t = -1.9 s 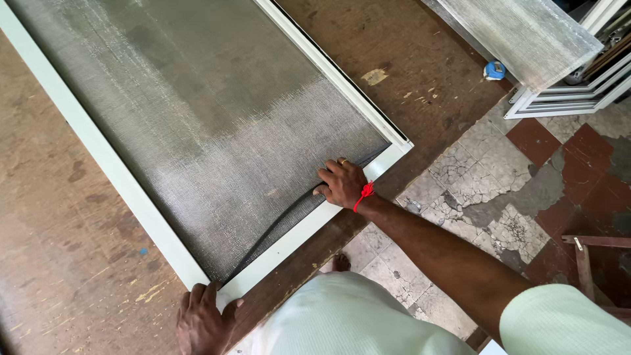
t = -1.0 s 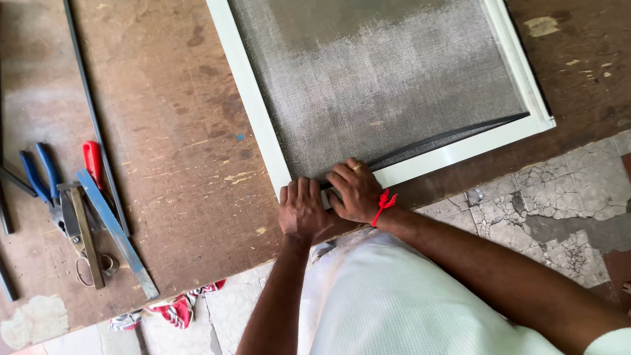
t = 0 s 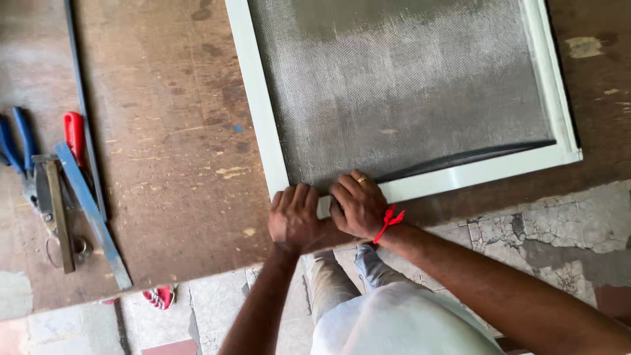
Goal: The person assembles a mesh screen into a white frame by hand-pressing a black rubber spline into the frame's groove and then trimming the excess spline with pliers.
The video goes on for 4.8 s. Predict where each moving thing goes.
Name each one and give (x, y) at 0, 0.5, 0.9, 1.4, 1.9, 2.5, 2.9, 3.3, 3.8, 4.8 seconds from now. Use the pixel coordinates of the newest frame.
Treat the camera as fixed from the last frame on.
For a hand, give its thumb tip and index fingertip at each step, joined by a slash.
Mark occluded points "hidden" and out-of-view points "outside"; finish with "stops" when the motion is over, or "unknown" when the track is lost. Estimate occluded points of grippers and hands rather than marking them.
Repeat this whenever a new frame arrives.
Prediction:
black rubber spline: (422, 167) (433, 164) (421, 161) (426, 165) (475, 163) (472, 159) (470, 161) (468, 161) (469, 160) (464, 160)
left hand: (340, 206)/(313, 201) (374, 204)/(354, 186) (372, 199)/(347, 187) (373, 201)/(347, 187) (366, 211)/(342, 191) (410, 195)/(392, 180) (409, 195)/(395, 179) (404, 195)/(392, 178) stops
right hand: (337, 201)/(339, 192) (374, 179)/(383, 178) (367, 176)/(374, 176) (367, 181)/(376, 181) (416, 178)/(422, 174) (415, 171)/(422, 170) (412, 173)/(420, 169) (410, 175)/(419, 168) (412, 174)/(420, 168) (410, 169)/(417, 171)

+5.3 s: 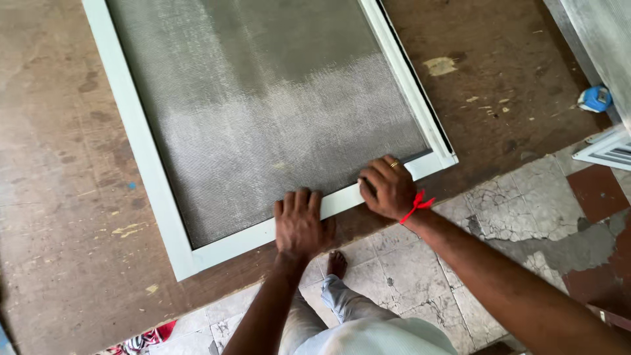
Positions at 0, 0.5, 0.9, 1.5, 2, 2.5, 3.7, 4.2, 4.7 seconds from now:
white-framed mesh screen: (264, 113) (264, 113) (264, 113) (264, 113) (264, 113) (213, 105) (249, 183) (331, 142) (242, 162)
black rubber spline: (340, 188) (345, 179) (345, 183) (329, 201) (324, 204) hidden hidden hidden hidden
left hand: (336, 217)/(318, 194) (353, 209)/(342, 182) (350, 209)/(339, 184) (387, 200)/(375, 181) (388, 204)/(378, 183) (383, 205)/(373, 187) (305, 239)/(268, 217) (268, 306)/(212, 289) (155, 293)/(100, 262)
right hand: (356, 184)/(360, 179) (351, 184)/(356, 175) (353, 185)/(359, 182) (391, 174)/(396, 168) (399, 176)/(402, 172) (394, 178)/(399, 177) (350, 254)/(343, 243) (348, 268)/(334, 250) (294, 273)/(301, 241)

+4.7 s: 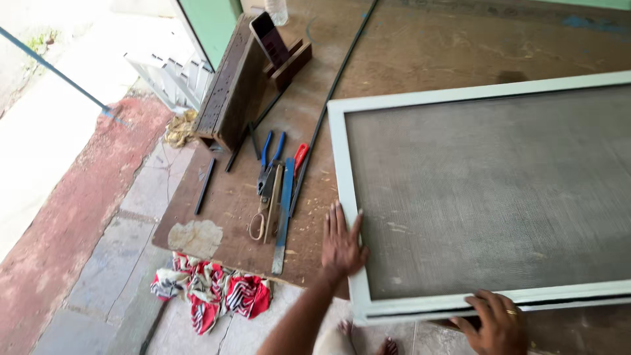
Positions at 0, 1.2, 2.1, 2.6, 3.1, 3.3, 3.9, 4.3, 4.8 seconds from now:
blue-handled pliers: (268, 164) (300, 179) (452, 181) (429, 194) (428, 194) (428, 212) (416, 211) stops
left hand: (368, 248)/(359, 210) (292, 199)/(289, 198) (404, 203)/(404, 176) (438, 187)/(439, 183) (414, 191)/(410, 180) (403, 206)/(412, 189) (405, 204)/(412, 187) stops
right hand: (451, 317)/(469, 297) (478, 295)/(474, 276) (460, 216)/(465, 200) (435, 220)/(431, 208) (430, 213)/(432, 193) (432, 223)/(433, 201) (417, 219)/(428, 194) stops

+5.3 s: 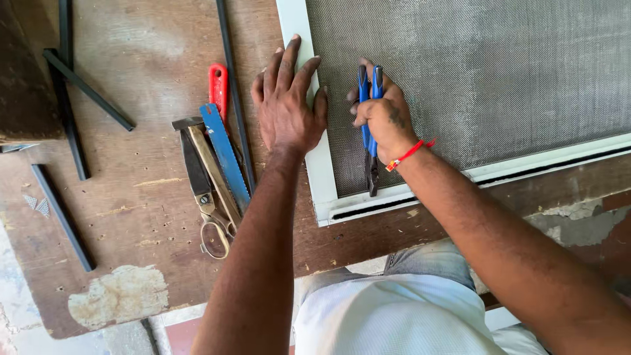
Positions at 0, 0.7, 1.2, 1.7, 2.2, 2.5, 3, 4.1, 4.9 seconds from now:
blue-handled pliers: (371, 133) (372, 132) (388, 128) (389, 126) (394, 123) (402, 123) (401, 130) (417, 124) (438, 121)
left hand: (318, 95)/(314, 60) (317, 93)/(312, 61) (315, 94)/(311, 62) (314, 92)/(310, 60) (310, 94)/(306, 62) (309, 92)/(304, 60) (310, 92)/(304, 61) (305, 97)/(301, 67) (300, 96)/(295, 65)
right hand: (360, 114)/(357, 63) (365, 113)/(360, 62) (380, 82)/(374, 56) (384, 100)/(374, 56) (388, 98)/(373, 54) (402, 97)/(387, 51) (394, 97)/(383, 51) (418, 99)/(415, 47) (437, 95)/(433, 45)

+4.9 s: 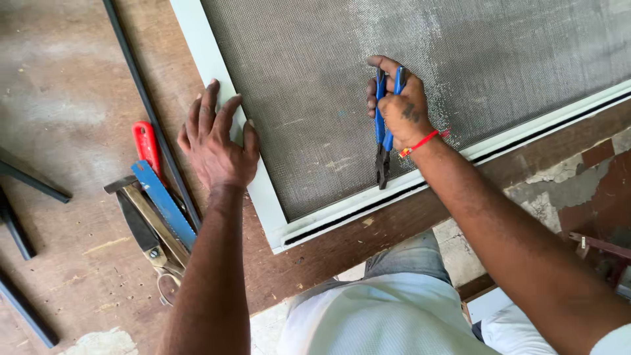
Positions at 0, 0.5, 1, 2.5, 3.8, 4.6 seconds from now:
blue-handled pliers: (385, 128) (384, 126) (383, 122) (402, 125) (409, 133) (415, 121)
left hand: (247, 125)/(237, 97) (247, 124)/(235, 97) (245, 122)/(234, 94) (238, 121)/(203, 81) (234, 124)/(200, 86) (236, 125)/(199, 87)
right hand: (378, 104)/(366, 58) (378, 108)/(367, 58) (373, 104)/(361, 51) (391, 102)/(379, 59) (402, 96)/(386, 62) (413, 93)/(394, 64)

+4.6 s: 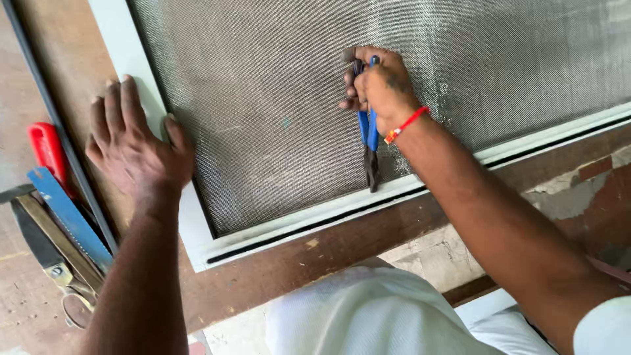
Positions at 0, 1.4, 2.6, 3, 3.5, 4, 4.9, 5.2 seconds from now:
blue-handled pliers: (368, 126) (381, 124) (388, 122) (390, 121) (398, 122) (396, 123) (399, 122) (403, 119)
left hand: (172, 126)/(127, 84) (168, 129)/(124, 90) (164, 137)/(122, 97) (164, 135)/(122, 97) (163, 137)/(121, 100) (163, 137)/(119, 100) (161, 139)/(118, 102) (156, 140)/(116, 103)
right hand: (364, 95)/(345, 64) (373, 96)/(358, 59) (381, 94)/(367, 60) (384, 95)/(371, 53) (390, 94)/(372, 59) (385, 92)/(370, 56) (386, 100)/(375, 60) (391, 98)/(381, 55)

